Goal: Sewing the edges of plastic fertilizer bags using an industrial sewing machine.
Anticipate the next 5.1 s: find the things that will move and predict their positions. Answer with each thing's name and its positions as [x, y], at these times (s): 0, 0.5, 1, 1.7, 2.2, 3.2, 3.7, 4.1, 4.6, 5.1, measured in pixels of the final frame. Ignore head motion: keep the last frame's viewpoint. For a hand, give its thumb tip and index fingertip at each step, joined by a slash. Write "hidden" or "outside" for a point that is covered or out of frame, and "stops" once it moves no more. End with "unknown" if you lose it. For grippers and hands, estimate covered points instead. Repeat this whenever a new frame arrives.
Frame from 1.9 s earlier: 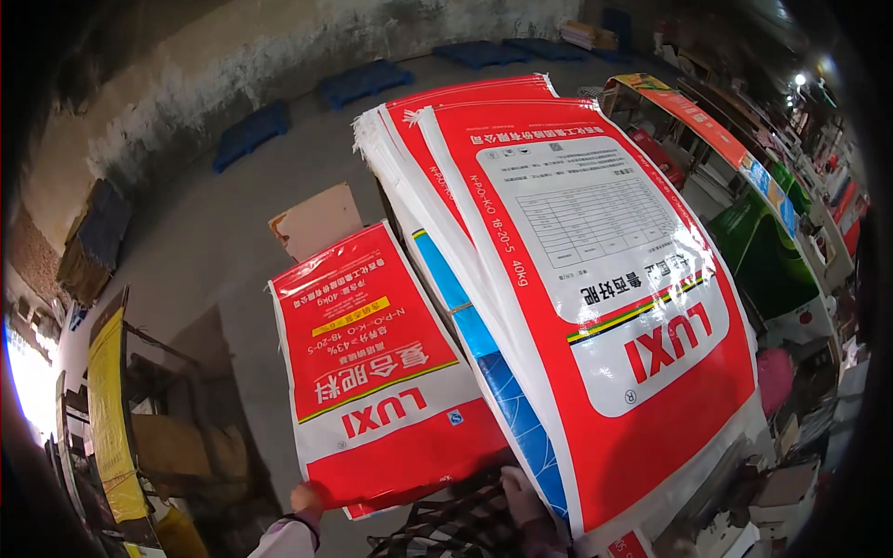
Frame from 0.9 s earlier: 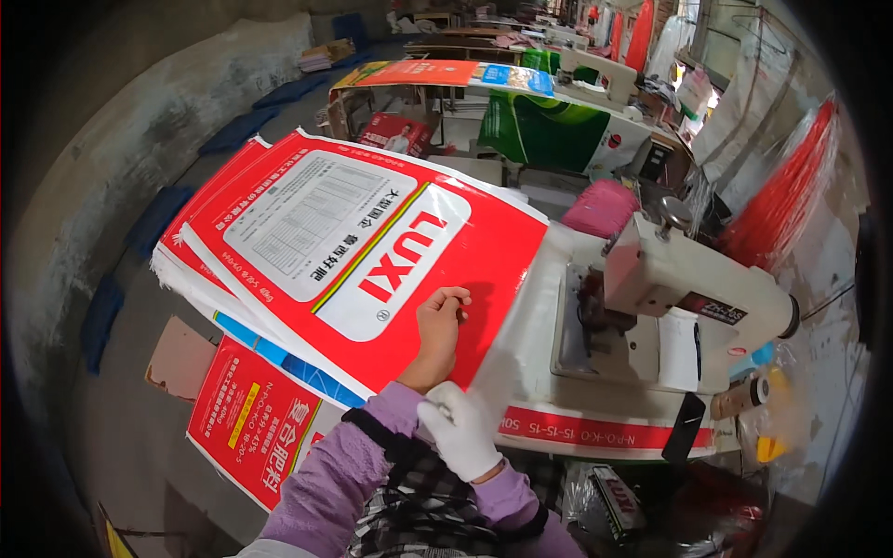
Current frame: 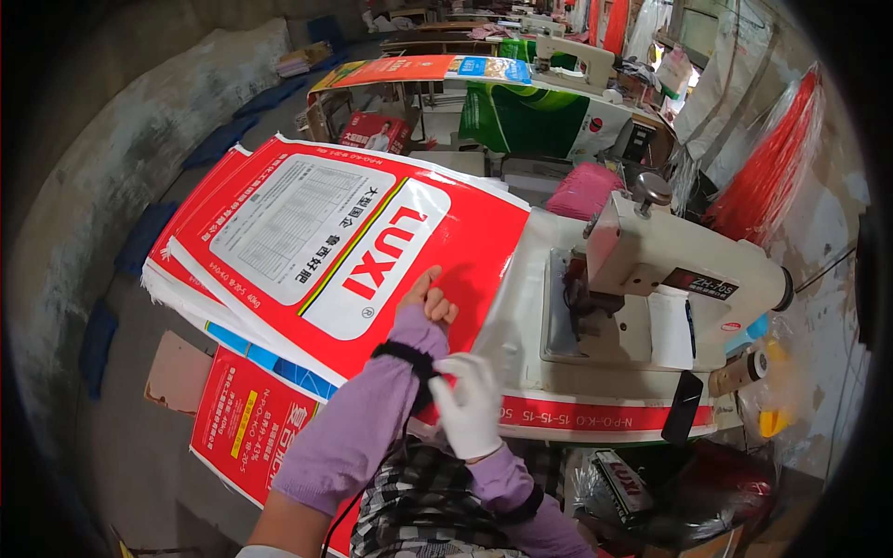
red and white LUXI fertilizer bag: [342, 240] [342, 240] [342, 240] [342, 240] [342, 240] [342, 240] [364, 238] [362, 241] [359, 238] [364, 234]
left hand: [423, 274]/[438, 269] [391, 263]/[397, 254] [457, 315]/[462, 311] [461, 286]/[455, 285] [451, 291]/[452, 285] [367, 212]/[372, 212] [467, 395]/[471, 370] [470, 362]/[463, 361] [407, 323]/[410, 331] [403, 328]/[405, 343]
right hand: [444, 374]/[456, 357] [378, 422]/[391, 390] [357, 442]/[351, 418] [342, 477]/[353, 447] [288, 490]/[298, 484] [299, 529]/[300, 519] [373, 501]/[376, 498] [515, 371]/[510, 370] [503, 360]/[514, 356] [484, 357]/[495, 352]

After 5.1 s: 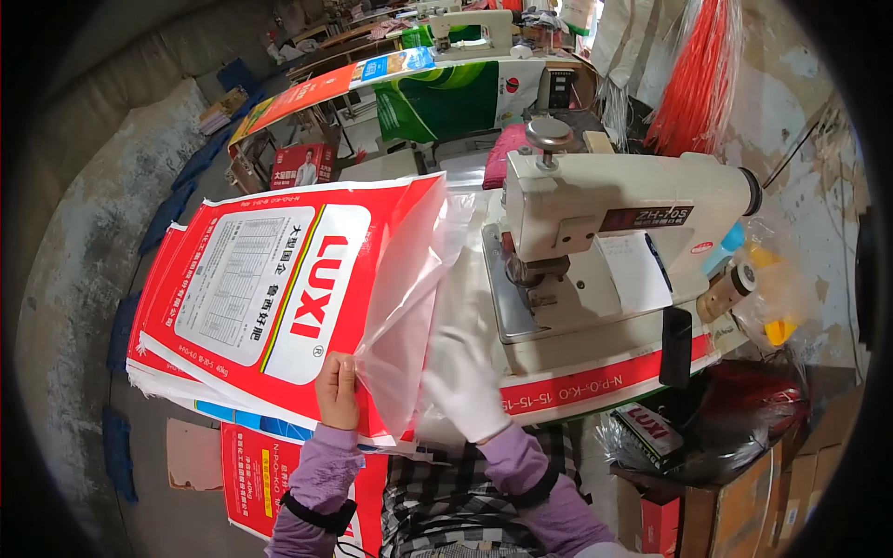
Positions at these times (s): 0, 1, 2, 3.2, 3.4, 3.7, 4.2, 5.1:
red and white LUXI fertilizer bag: [286, 279] [292, 285] [273, 341] [372, 321] [376, 327] [392, 273] [347, 273] [369, 296]
left hand: [346, 359]/[354, 372] [327, 410]/[330, 396] [264, 514]/[264, 514] [479, 271]/[497, 272] [465, 279]/[485, 281] [495, 336]/[498, 326] [416, 431]/[413, 422] [460, 506]/[460, 496]
right hand: [430, 364]/[443, 355] [352, 416]/[354, 413] [471, 316]/[474, 317] [559, 473]/[557, 454] [552, 495]/[547, 479] [536, 449]/[532, 428] [455, 378]/[454, 357] [485, 433]/[499, 404]

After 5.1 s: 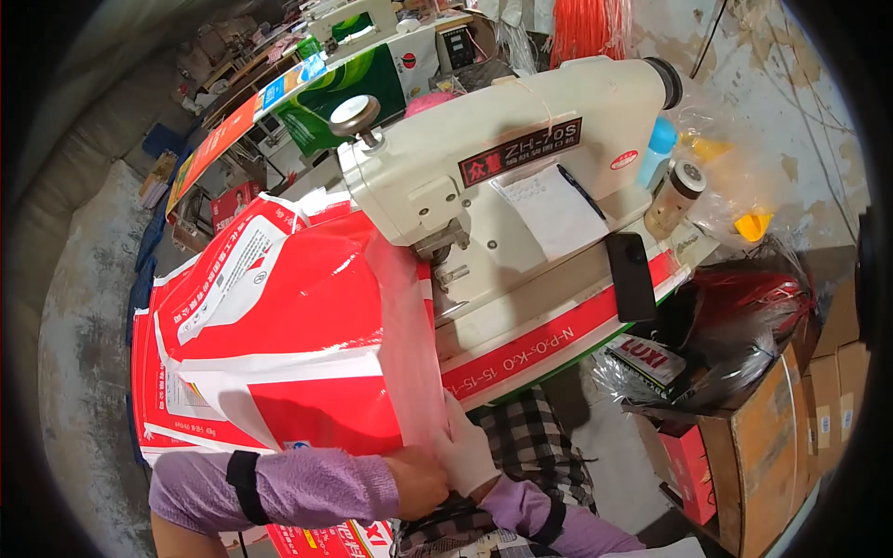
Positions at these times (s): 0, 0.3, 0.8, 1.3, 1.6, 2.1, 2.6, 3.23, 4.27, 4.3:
red and white LUXI fertilizer bag: [286, 328] [309, 288] [304, 287] [272, 334] [293, 299] [296, 269] [238, 226] [246, 376] [249, 378] [255, 366]
left hand: [427, 503]/[428, 493] [359, 375]/[362, 339] [414, 426]/[414, 417] [469, 481]/[473, 471] [353, 359]/[369, 362] [323, 368]/[329, 333] [89, 251]/[78, 233] [450, 317]/[444, 285] [319, 499]/[310, 474] [290, 491]/[276, 465]
right hand: [431, 427]/[441, 393] [455, 415]/[463, 373] [445, 321]/[444, 287] [445, 357]/[456, 324] [437, 390]/[457, 335] [423, 315]/[428, 296] [395, 382]/[391, 352] [441, 465]/[456, 458] [468, 420]/[466, 411] [463, 404]/[463, 395]

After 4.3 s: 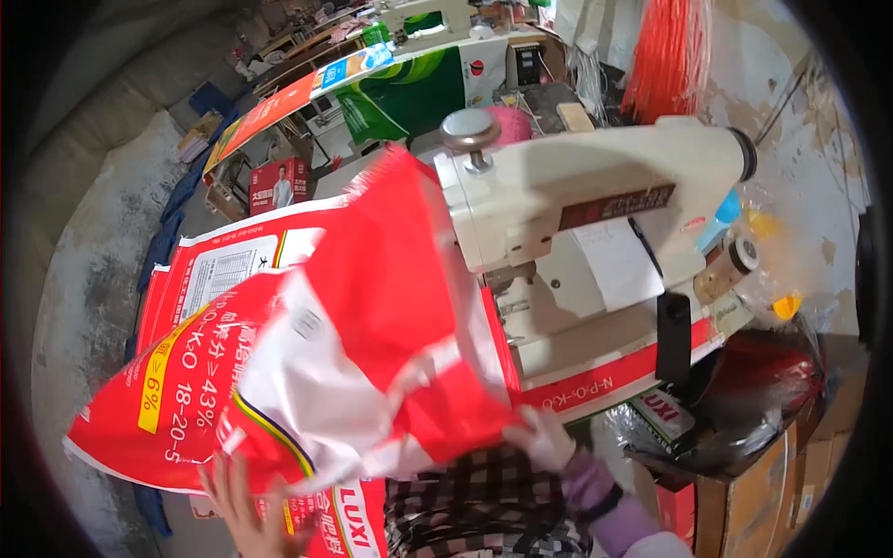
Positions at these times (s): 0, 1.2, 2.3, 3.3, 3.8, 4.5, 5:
red and white LUXI fertilizer bag: [286, 370] [225, 404] [282, 521] [268, 514] stops
red and white LUXI fertilizer bag: [265, 254] [265, 254] [265, 254] [265, 254] [263, 314] [256, 318] [258, 321]
left hand: [309, 505]/[300, 481] [293, 544]/[306, 537] outside [392, 464]/[372, 450] [406, 396]/[403, 395] [316, 382]/[324, 390] [362, 414]/[358, 402]
right hand: [496, 435]/[494, 425] [410, 357]/[409, 339] [405, 451]/[404, 450] [435, 522]/[429, 515] [424, 390]/[428, 393] [423, 404]/[435, 406] [362, 441]/[367, 434]

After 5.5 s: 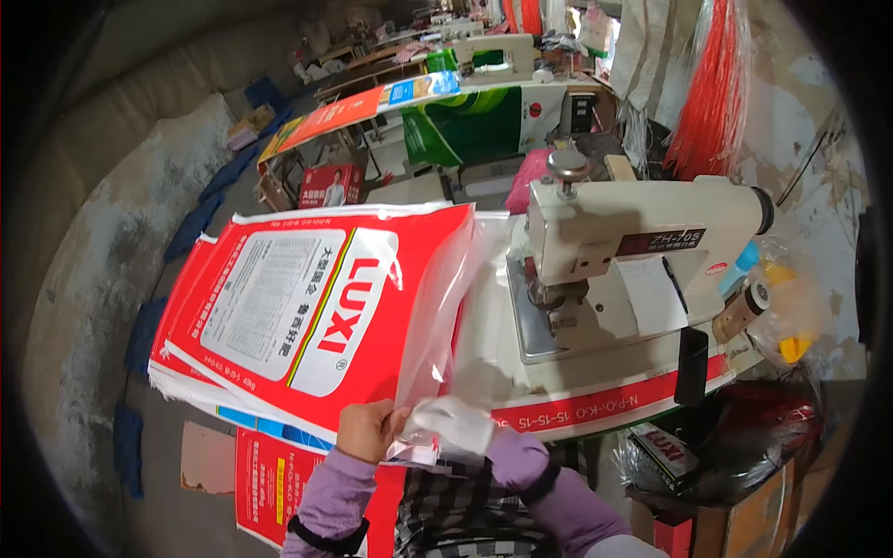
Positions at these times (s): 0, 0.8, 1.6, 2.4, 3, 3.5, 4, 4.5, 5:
red and white LUXI fertilizer bag: [314, 304] [305, 350] [294, 370] [266, 380] [376, 355] [201, 350] [252, 364] [389, 368] [390, 366]
left hand: [398, 414]/[387, 422] [291, 520]/[293, 514] [236, 539]/[250, 522] [166, 240]/[167, 225] [475, 288]/[488, 285] [66, 390]/[73, 383] [118, 299]/[124, 298] [502, 287]/[509, 284] [489, 303]/[498, 305]
right hand: [412, 429]/[407, 419] [492, 360]/[487, 334] [478, 397]/[478, 393] [389, 492]/[382, 470] [576, 503]/[572, 491] [349, 407]/[326, 369] [356, 495]/[329, 473] [571, 514]/[569, 504] [585, 527]/[583, 504]

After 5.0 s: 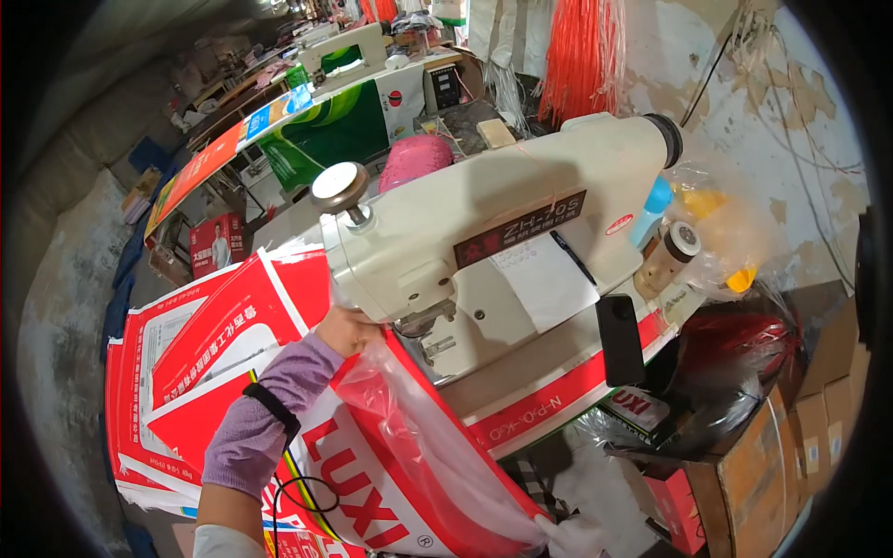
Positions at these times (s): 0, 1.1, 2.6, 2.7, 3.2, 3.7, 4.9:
red and white LUXI fertilizer bag: [307, 418] [277, 404] [256, 411] [257, 413] [277, 424] [275, 420] [240, 388]
left hand: [367, 336]/[376, 336] [407, 464]/[425, 425] [399, 530]/[408, 539] [411, 546]/[416, 544] outside/[419, 552] outside [420, 528]/[407, 505]
right hand: [553, 535]/[540, 517] [501, 526]/[493, 512] [388, 478]/[373, 464] [412, 446]/[391, 440] [454, 535]/[447, 509] [447, 512]/[449, 469] [417, 477]/[409, 464]

